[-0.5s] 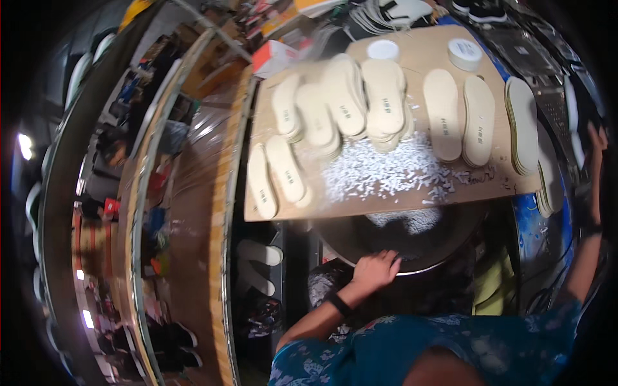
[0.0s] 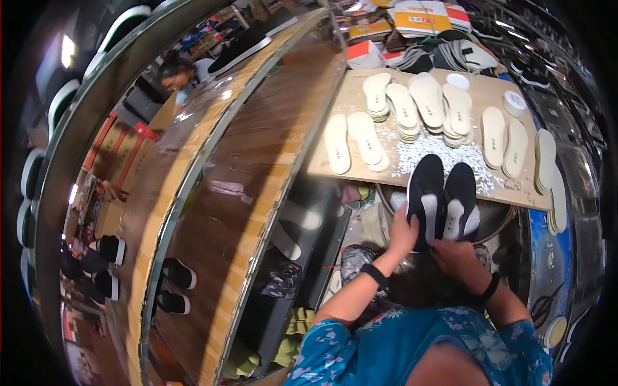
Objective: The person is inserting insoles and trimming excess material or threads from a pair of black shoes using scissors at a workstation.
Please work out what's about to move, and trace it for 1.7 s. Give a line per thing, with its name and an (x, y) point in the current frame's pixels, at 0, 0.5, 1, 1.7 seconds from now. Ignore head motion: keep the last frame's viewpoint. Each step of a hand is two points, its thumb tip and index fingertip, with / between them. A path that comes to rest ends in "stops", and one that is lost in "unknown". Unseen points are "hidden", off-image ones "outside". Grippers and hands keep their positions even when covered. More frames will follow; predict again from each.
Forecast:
pair of black slip-on shoes: (440, 201) (436, 202) (423, 212) (401, 242)
black-handled scissors: (545, 305) (546, 297) (547, 291) (505, 235)
left hand: (416, 215)/(403, 201) (445, 209)/(435, 207) (411, 224)/(406, 222) (386, 244)/(383, 236)
right hand: (440, 256)/(443, 245) (544, 305)/(546, 305) (546, 289)/(553, 280) (468, 260)/(474, 238)

